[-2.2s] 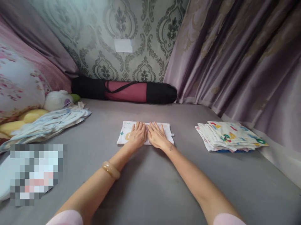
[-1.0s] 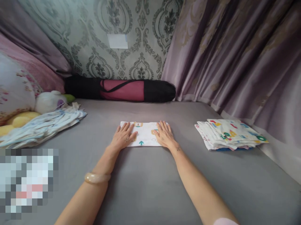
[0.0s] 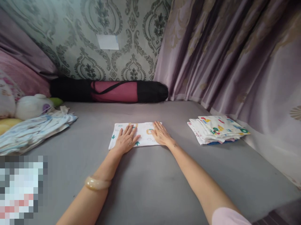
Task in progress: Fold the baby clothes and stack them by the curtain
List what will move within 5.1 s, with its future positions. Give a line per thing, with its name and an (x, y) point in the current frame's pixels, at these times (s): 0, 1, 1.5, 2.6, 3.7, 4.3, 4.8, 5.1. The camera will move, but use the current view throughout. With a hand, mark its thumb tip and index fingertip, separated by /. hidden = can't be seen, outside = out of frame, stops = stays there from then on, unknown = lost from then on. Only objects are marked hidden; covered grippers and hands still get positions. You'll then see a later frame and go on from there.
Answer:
left hand: (139, 136)/(137, 128) (127, 125)/(129, 122) (108, 119)/(115, 119) (99, 120)/(108, 119) (136, 130)/(134, 123) (130, 130)/(126, 125) (124, 129)/(120, 124) (139, 133)/(136, 125)
right hand: (152, 130)/(154, 124) (134, 133)/(135, 125) (126, 131)/(129, 124) (110, 135)/(114, 127) (144, 129)/(146, 121) (151, 128)/(153, 122) (155, 126)/(158, 120) (141, 132)/(141, 123)

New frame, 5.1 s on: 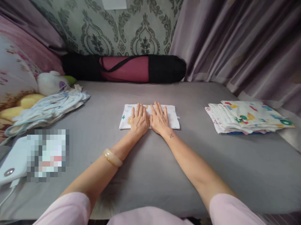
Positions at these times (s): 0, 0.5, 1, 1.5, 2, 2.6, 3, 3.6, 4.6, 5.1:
folded white lion-print baby cloth: (149, 117) (149, 117) (150, 116) (152, 115) (156, 93) (153, 120) (149, 120) stops
left hand: (148, 115)/(145, 106) (142, 113)/(137, 108) (138, 107)/(139, 106) (138, 105)/(138, 104) (131, 91)/(132, 89) (138, 115)/(140, 117) (148, 117)/(149, 110) (141, 115)/(142, 109) (141, 114)/(139, 108) (148, 118)/(144, 110)
right hand: (151, 114)/(152, 105) (162, 111)/(164, 105) (165, 108)/(163, 104) (168, 106)/(166, 105) (179, 97)/(172, 95) (167, 114)/(166, 118) (149, 118)/(149, 110) (155, 117)/(156, 109) (159, 114)/(162, 106) (151, 118)/(155, 109)

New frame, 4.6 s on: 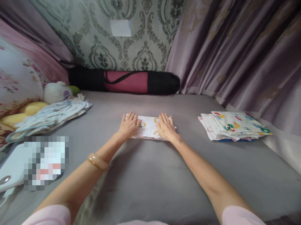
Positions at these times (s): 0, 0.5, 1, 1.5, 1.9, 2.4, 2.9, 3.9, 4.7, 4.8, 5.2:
folded white lion-print baby cloth: (148, 128) (148, 128) (148, 128) (148, 128) (148, 128) (148, 128) (145, 128) (159, 127) (245, 118) (245, 117) (237, 119)
left hand: (140, 121)/(138, 116) (147, 126)/(143, 118) (146, 128)/(144, 121) (144, 125)/(143, 118) (141, 123)/(139, 117) (134, 122)/(131, 116) (128, 121)/(121, 122) (148, 111)/(140, 104) (232, 114)/(230, 109) (232, 115)/(230, 110) (225, 121)/(222, 116)
right hand: (157, 122)/(160, 115) (150, 126)/(154, 118) (148, 128)/(149, 120) (153, 126)/(155, 118) (157, 124)/(158, 118) (164, 124)/(165, 119) (169, 127)/(169, 122) (179, 128)/(179, 127) (275, 117)/(263, 111) (275, 116)/(264, 112) (267, 121)/(259, 118)

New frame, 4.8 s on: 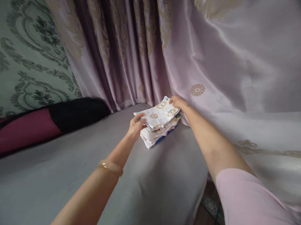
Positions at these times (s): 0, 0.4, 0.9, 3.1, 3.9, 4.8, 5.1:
folded white lion-print baby cloth: (159, 115) (157, 117) (155, 120) hidden hidden (145, 126) (145, 126)
left hand: (147, 119)/(146, 114) (149, 125)/(147, 121) (150, 128)/(146, 122) outside unknown
right hand: (174, 105)/(170, 104) (174, 109)/(170, 109) (164, 109)/(166, 109) unknown

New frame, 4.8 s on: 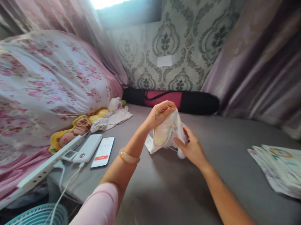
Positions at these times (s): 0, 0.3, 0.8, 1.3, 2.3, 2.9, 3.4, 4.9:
white baby shirt with blue trim: (166, 134) (180, 140) (175, 159) (178, 161) (194, 167) (196, 167) (193, 158) (196, 138)
left hand: (177, 109)/(175, 110) (176, 127)/(174, 121) (175, 127)/(175, 128) (187, 137)/(186, 139) (187, 148)/(181, 145) (175, 149)/(176, 151) (173, 122)/(172, 124) (182, 105)/(177, 106)
right hand: (177, 138)/(180, 128) (202, 136)/(195, 132) (205, 173)/(195, 169) (199, 148)/(199, 149) (203, 142)/(201, 147) (208, 140)/(206, 143) (211, 135)/(207, 135) (217, 111)/(216, 115)

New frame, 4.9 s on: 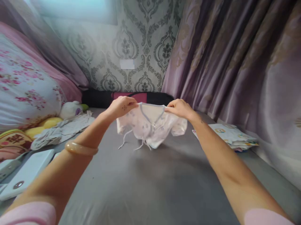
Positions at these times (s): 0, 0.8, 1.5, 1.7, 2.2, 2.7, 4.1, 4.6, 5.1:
white baby shirt with blue trim: (151, 125) (148, 114) (146, 154) (147, 158) (146, 147) (146, 142) stops
left hand: (140, 102)/(138, 103) (136, 96)/(135, 95) (135, 125)/(129, 128) (138, 131)/(133, 135) (136, 125)/(134, 127) (140, 122)/(140, 122) (161, 134)/(158, 128) stops
right hand: (163, 104)/(165, 107) (164, 101)/(166, 102) (159, 125)/(163, 129) (155, 133)/(158, 136) (155, 128)/(156, 129) (155, 122)/(156, 127) (180, 130)/(178, 128) (160, 131)/(161, 127) (176, 134)/(178, 129)

